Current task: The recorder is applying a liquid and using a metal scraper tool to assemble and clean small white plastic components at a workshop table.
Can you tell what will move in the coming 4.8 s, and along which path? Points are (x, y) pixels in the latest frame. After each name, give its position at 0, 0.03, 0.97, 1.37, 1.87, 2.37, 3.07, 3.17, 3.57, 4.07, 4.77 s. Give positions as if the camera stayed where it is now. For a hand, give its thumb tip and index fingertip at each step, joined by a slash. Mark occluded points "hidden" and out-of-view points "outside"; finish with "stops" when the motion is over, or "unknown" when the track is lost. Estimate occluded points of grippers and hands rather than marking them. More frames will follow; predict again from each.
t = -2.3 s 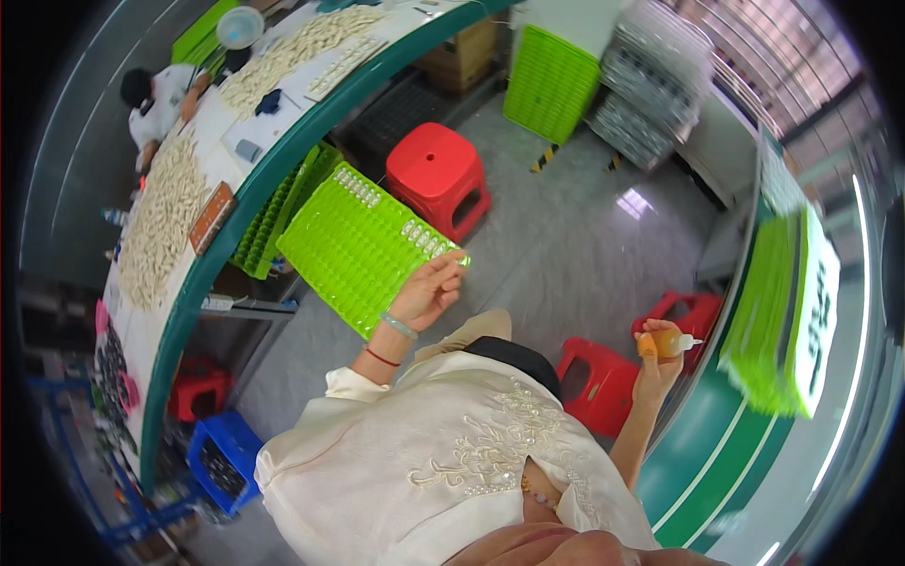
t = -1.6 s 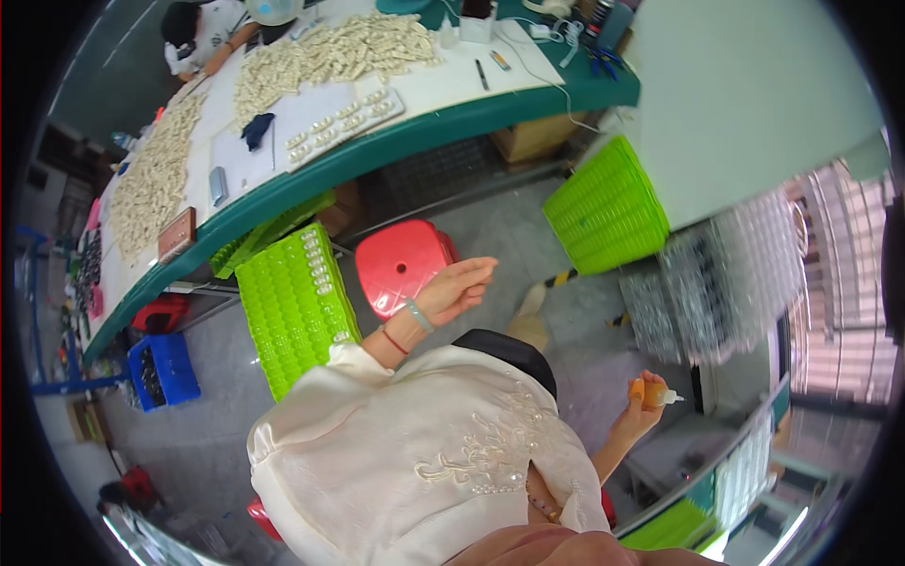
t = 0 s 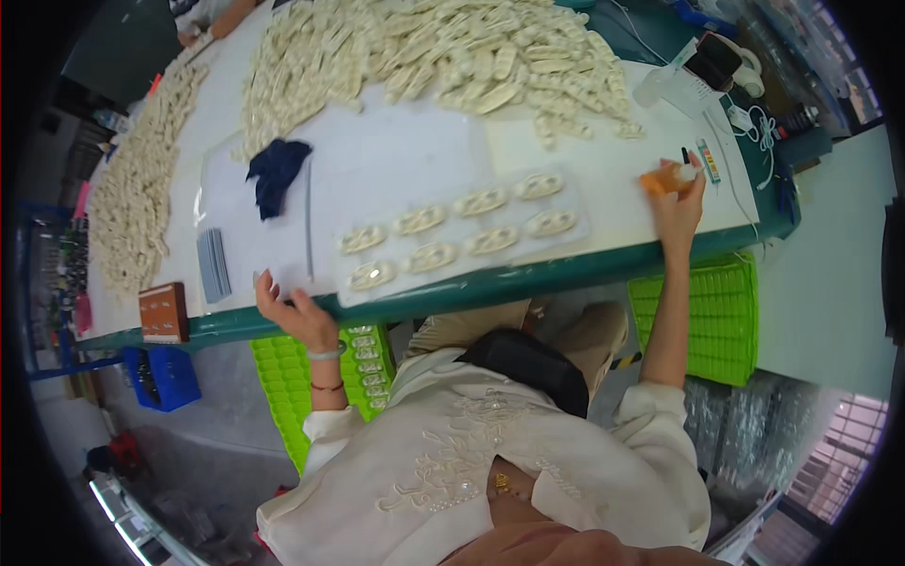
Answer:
squeeze bottle of amber liquid: (667, 180) (674, 176) (662, 176) (668, 167) (568, 109) (502, 99) (429, 221) (409, 227) stops
left hand: (295, 286)/(265, 273) (301, 287)/(269, 273) (280, 270)/(255, 259) (274, 264)/(251, 255) (199, 261)/(191, 240) unknown
right hand: (643, 181)/(683, 155) (649, 179)/(689, 154) (630, 198)/(685, 163) (643, 174)/(663, 147) (600, 93)/(531, 73) (526, 55)/(478, 73) (410, 223)/(433, 188) (391, 242)/(414, 197) (390, 238)/(405, 205) stops

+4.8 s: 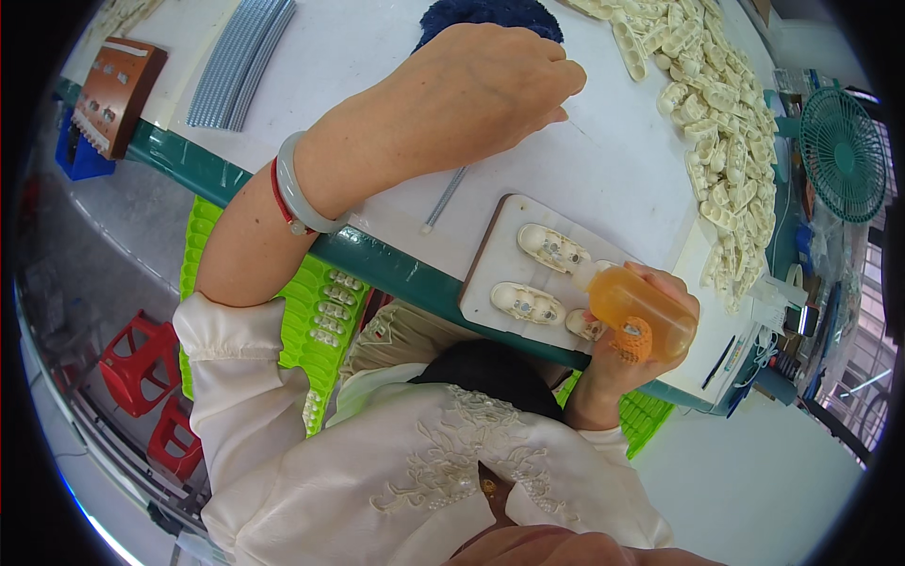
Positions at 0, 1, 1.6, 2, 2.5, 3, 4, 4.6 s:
squeeze bottle of amber liquid: (641, 311) (649, 349) (653, 354) (641, 348) (659, 361) (660, 368) (660, 368) (669, 372)
left hand: (547, 113)/(555, 91) (547, 109)/(562, 85) (541, 108)/(554, 85) (533, 100)/(549, 78) (525, 96)/(542, 73) (526, 93)/(541, 71) (522, 84)/(533, 61) (518, 84)/(529, 62)
right hand: (631, 305)/(656, 274) (634, 346)/(667, 322) (628, 355)/(662, 325) (612, 346)/(657, 319) (642, 369)/(677, 338) (638, 370)/(670, 344) (644, 375)/(672, 349) (655, 376)/(680, 351)

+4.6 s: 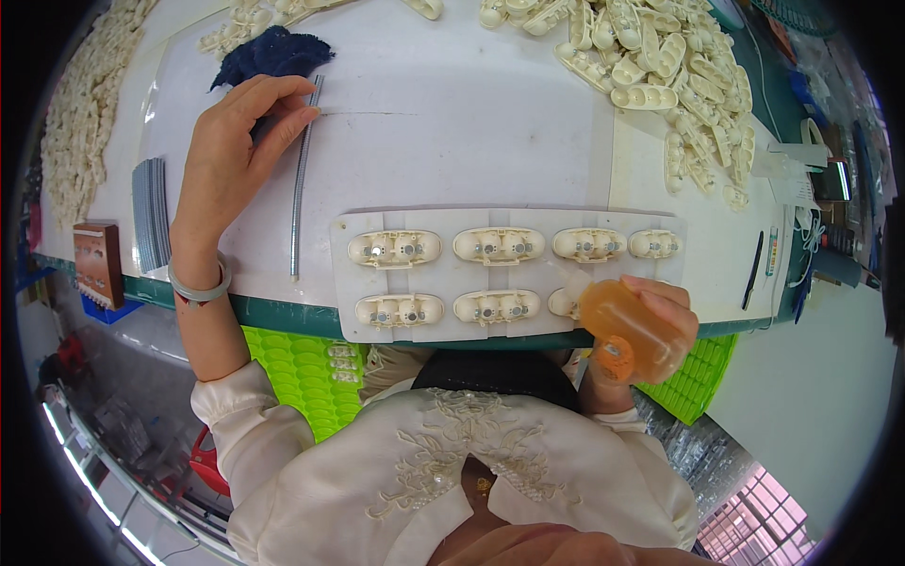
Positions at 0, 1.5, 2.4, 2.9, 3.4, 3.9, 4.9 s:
squeeze bottle of amber liquid: (631, 328) (680, 329) (679, 323) (698, 322) (706, 324) stops
left hand: (306, 117)/(305, 91) (297, 115)/(299, 93) (297, 117)/(298, 96) (264, 86)/(264, 50) (257, 85)/(261, 55) (253, 85)/(257, 61) (250, 85)/(253, 68)
right hand: (604, 342)/(647, 293) (662, 331)/(689, 299) (670, 327)/(690, 296) (690, 320)/(711, 297) (701, 316)/(714, 297) (700, 314)/(714, 295) (721, 325)/(721, 299)

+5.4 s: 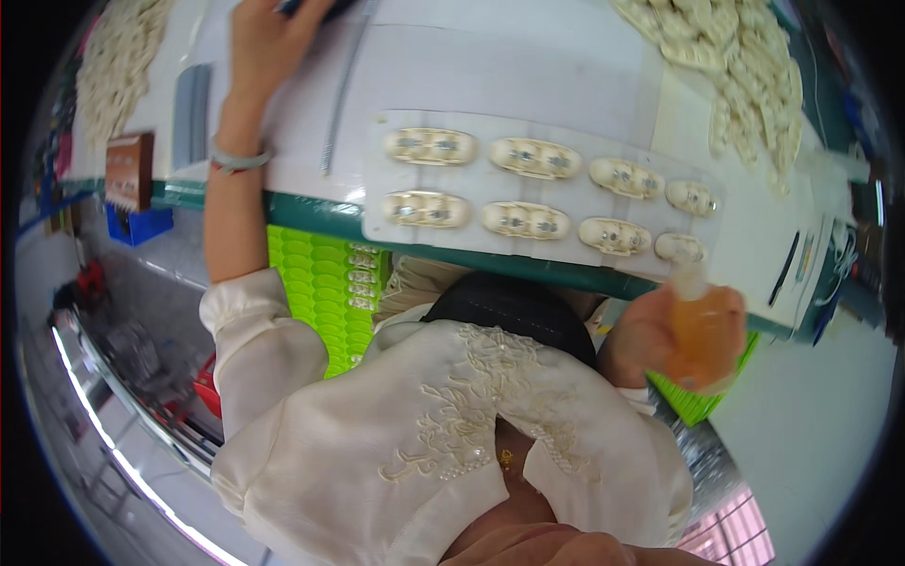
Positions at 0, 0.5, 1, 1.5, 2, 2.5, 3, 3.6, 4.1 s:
squeeze bottle of amber liquid: (701, 334) (521, 298) (512, 292) (527, 297) (560, 308) (551, 311) (549, 306) (558, 308) (564, 310)
left hand: outside outside outside outside outside (282, 1)/outside (382, 200)/(387, 177) (410, 232)/(425, 211) (410, 227)/(434, 211)
right hand: (672, 382)/(737, 341) (477, 319)/(523, 276) (479, 301)/(517, 266) (488, 298)/(530, 273) (513, 313)/(571, 286) (510, 316)/(559, 293) (513, 306)/(559, 284) unknown

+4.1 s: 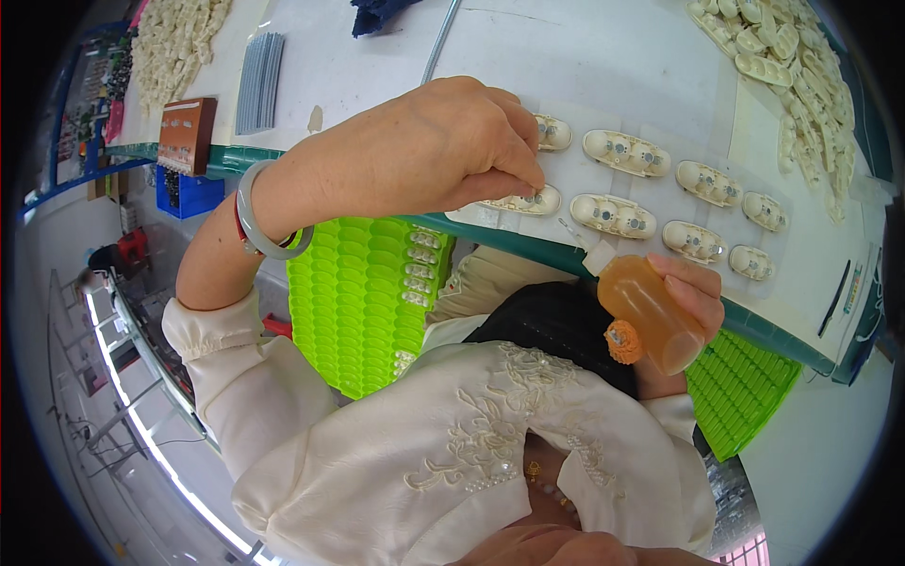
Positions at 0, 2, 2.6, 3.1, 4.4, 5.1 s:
squeeze bottle of amber liquid: (649, 311) (683, 319) (670, 312) (692, 313) (692, 335) (686, 334)
left hand: (510, 197)/(538, 184) (512, 196)/(533, 181) (516, 195)/(537, 180) (487, 1)/outside outside outside
right hand: (608, 308)/(665, 286) (639, 310)/(708, 293) (626, 308)/(690, 287) (647, 296)/(712, 288) (651, 319)/(719, 316) (637, 323)/(709, 317)

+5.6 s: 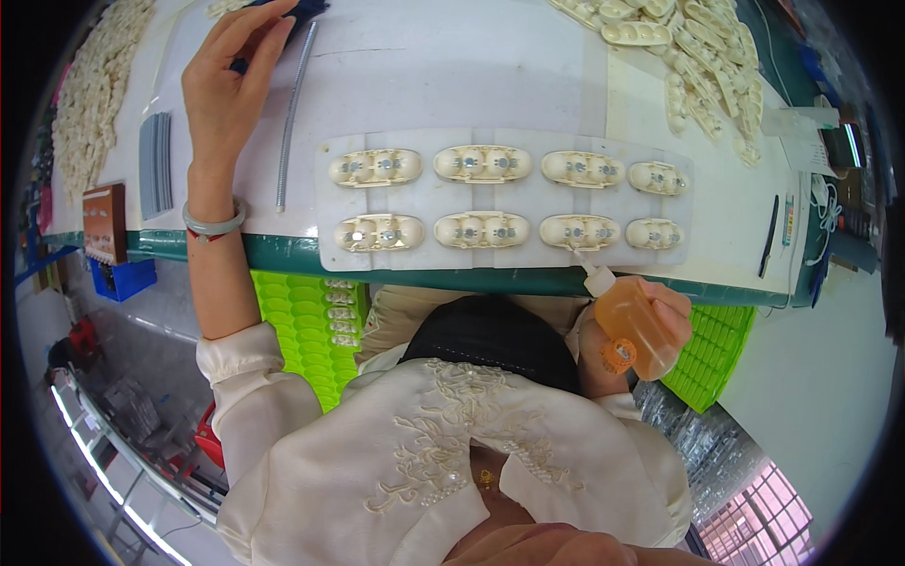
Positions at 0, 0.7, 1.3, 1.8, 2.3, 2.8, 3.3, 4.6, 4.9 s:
squeeze bottle of amber liquid: (635, 325) (644, 331) (645, 319) (664, 319) (660, 322) (658, 317) (687, 321) (693, 324) (683, 324)
left hand: (277, 31)/(286, 6) (279, 31)/(285, 9) (276, 33)/(282, 12) (274, 34)/(280, 12) (272, 37)/(279, 14) (275, 32)/(285, 11) (268, 35)/(277, 15) (260, 38)/(267, 17) (257, 38)/(264, 18)
right hand: (599, 328)/(656, 304) (602, 342)/(662, 317) (610, 318)/(659, 296) (645, 307)/(677, 294) (624, 306)/(677, 300) (628, 313)/(673, 295) (680, 333)/(701, 303) (679, 313)/(703, 304) (673, 324)/(696, 305)

